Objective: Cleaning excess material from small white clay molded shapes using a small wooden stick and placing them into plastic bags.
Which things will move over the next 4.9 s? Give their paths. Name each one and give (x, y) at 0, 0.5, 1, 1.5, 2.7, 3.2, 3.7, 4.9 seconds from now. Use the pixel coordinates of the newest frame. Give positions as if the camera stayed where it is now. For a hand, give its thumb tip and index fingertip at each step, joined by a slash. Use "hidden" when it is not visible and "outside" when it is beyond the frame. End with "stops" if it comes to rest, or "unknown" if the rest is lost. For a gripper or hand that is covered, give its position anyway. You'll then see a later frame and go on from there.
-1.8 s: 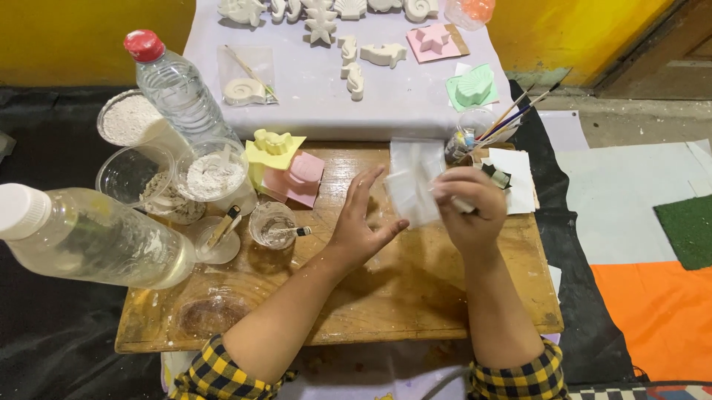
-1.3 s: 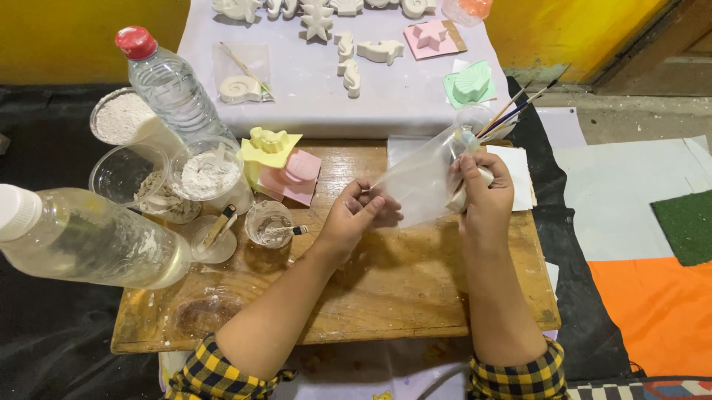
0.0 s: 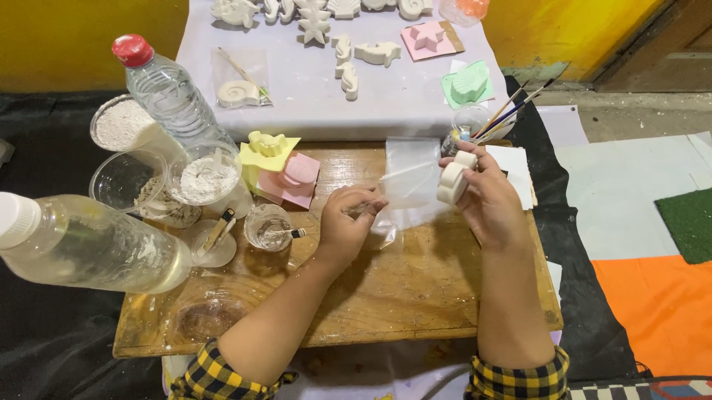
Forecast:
white clay fish shape: (455, 178) (440, 180) (433, 207) (476, 174) (439, 179) (429, 186) (419, 184) (404, 192)
clear plastic bag: (378, 220) (380, 247) (393, 209) (401, 189) (375, 215) (382, 210) (386, 208) (395, 225)
left hand: (386, 201)/(383, 205) (376, 191)/(375, 199) (372, 196)/(365, 185) (372, 196)/(372, 196) (395, 218)/(372, 214) (398, 222)/(378, 215) (403, 222)/(384, 222) (390, 203)/(397, 197)
right hand: (470, 177)/(462, 146) (449, 177)/(447, 147) (409, 212)/(409, 205) (458, 162)/(468, 152) (443, 185)/(445, 151) (434, 194)/(453, 156) (418, 193)/(434, 158) (404, 198)/(419, 165)

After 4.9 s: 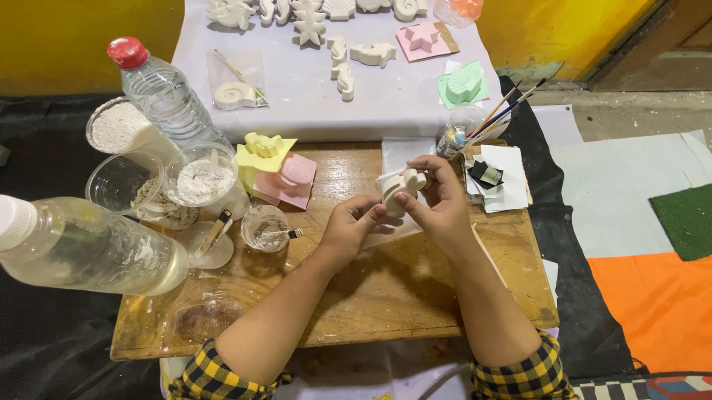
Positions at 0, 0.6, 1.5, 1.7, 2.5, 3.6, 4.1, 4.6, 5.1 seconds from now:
white clay fish shape: (400, 191) (394, 193) (380, 204) (374, 197) (374, 198) (387, 216) (365, 210) (362, 211) (380, 202)
clear plastic bag: (392, 224) (389, 222) (387, 228) (383, 223) (384, 222) (402, 230) (390, 236) (386, 231) (378, 199)
left hand: (387, 203)/(394, 197) (367, 196)/(375, 195) (357, 192)/(362, 193) (347, 189)/(351, 189) (349, 186)/(352, 188) (384, 204)/(391, 195) (352, 187)/(360, 182) (343, 180)/(348, 177) (354, 189)/(361, 171)
right hand: (400, 197)/(415, 165) (394, 199)/(411, 166) (376, 216)/(386, 177) (376, 210)/(392, 171) (391, 199)/(393, 191) (425, 171)/(423, 176) (380, 205)/(383, 196) (365, 225)/(369, 212) (381, 205)/(381, 185)

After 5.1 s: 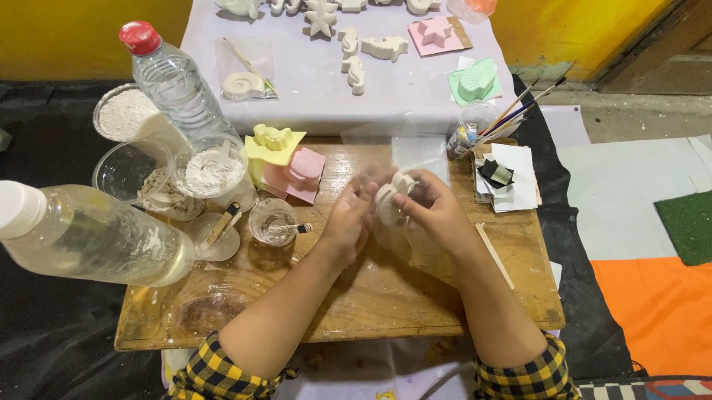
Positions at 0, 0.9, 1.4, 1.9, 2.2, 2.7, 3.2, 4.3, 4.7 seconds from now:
white clay fish shape: (392, 198) (385, 202) (384, 205) (390, 203) (384, 200) (380, 188) (392, 208) (401, 205) (398, 215)
clear plastic bag: (389, 194) (366, 166) (355, 166) (350, 193) (346, 188) (346, 186) (367, 172) (420, 169) (421, 168)
left hand: (365, 184)/(372, 166) (358, 178)/(375, 172) (338, 176)/(359, 165) (356, 183)/(377, 180) (343, 179)/(364, 166) (373, 191)/(362, 167) (364, 185)/(382, 164) (393, 195)/(393, 197) (395, 199)/(394, 201)
right hand: (392, 201)/(393, 181) (403, 186)/(409, 184) (401, 189)/(405, 182) (408, 185)/(413, 178) (383, 232)/(400, 164) (400, 206)/(414, 162) (392, 206)/(400, 182) (421, 176)/(424, 181) (410, 192)/(412, 194)

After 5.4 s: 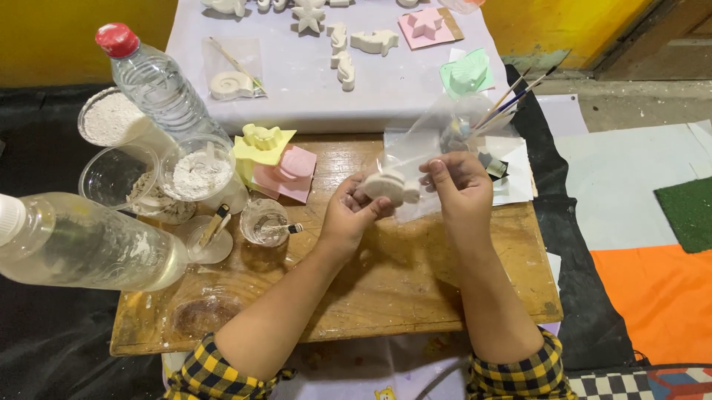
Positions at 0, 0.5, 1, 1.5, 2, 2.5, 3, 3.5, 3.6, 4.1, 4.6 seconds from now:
white clay fish shape: (388, 188) (377, 178) (377, 176) (388, 199) (403, 218) (402, 210) (377, 199) (375, 207) (374, 211) (378, 212) (394, 186)
clear plastic bag: (428, 150) (433, 159) (419, 183) (426, 165) (409, 166) (382, 165) (342, 170) (333, 174) (338, 180) (349, 176) (406, 133)
left hand: (387, 203)/(375, 179) (377, 193)/(360, 182) (376, 189)/(360, 166) (371, 187)/(370, 175) (407, 227)/(401, 202) (390, 201)/(384, 194) (364, 182)/(364, 176) (362, 187)/(362, 192) (366, 189)/(365, 196) (381, 193)/(374, 199) (389, 201)/(374, 177)
right hand: (435, 159)/(432, 167) (411, 173)/(414, 177) (396, 189)/(405, 183) (412, 167)/(414, 172) (406, 174)/(411, 185) (417, 180)/(411, 180) (403, 193)/(405, 192) (391, 207)/(393, 185) (384, 211)/(385, 190) (390, 197)/(390, 194) (418, 166)/(418, 172)

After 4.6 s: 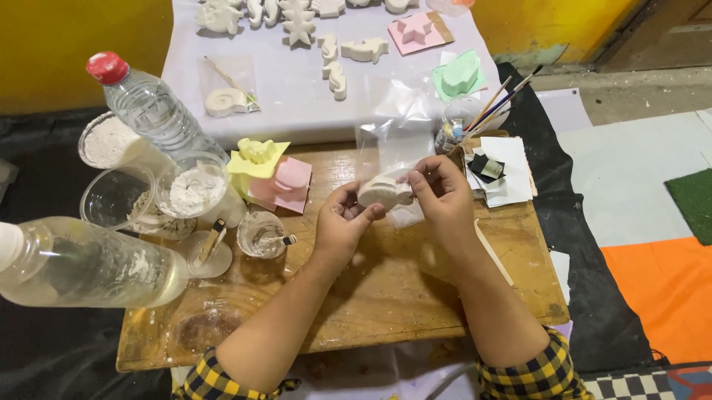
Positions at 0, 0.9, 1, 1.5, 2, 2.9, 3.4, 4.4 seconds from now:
white clay fish shape: (385, 192) (377, 180) (373, 185) (379, 206) (370, 218) (371, 222) (372, 222) (364, 223)
clear plastic bag: (394, 139) (417, 138) (408, 138) (379, 151) (353, 183) (373, 179) (381, 189) (362, 190)
thin wooden paintbrush: hidden hidden hidden hidden hidden (499, 102) (474, 99) (347, 183)
left hand: (382, 207)/(367, 184) (353, 191)/(351, 192) (358, 194)/(349, 186) (384, 209)/(373, 189) (349, 188)/(363, 187) (367, 194)/(374, 194) (373, 205)/(375, 203) (342, 183)/(370, 182)
right hand: (406, 172)/(406, 178) (382, 194)/(399, 180) (383, 193)/(400, 182) (397, 182)/(399, 185) (477, 143)/(481, 143) (504, 105)/(512, 103) (563, 30)/(574, 35) (341, 136)/(340, 131)

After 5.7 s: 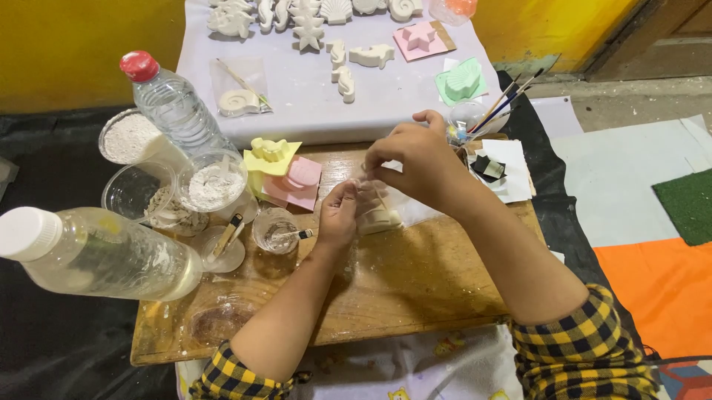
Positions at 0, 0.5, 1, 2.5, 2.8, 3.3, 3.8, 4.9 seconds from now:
clear plastic bag: (376, 198) (373, 185) (383, 187) stops
left hand: (352, 184)/(369, 182) (364, 187)/(366, 181) (393, 204)/(384, 199) (390, 200)/(383, 197) stops
right hand: (371, 170)/(372, 168) (371, 166)/(381, 162) (404, 143)/(404, 142) (465, 128)/(466, 118) (466, 125)/(469, 116) (462, 124)/(462, 120) (465, 127)/(459, 124) (474, 128)/(470, 129)

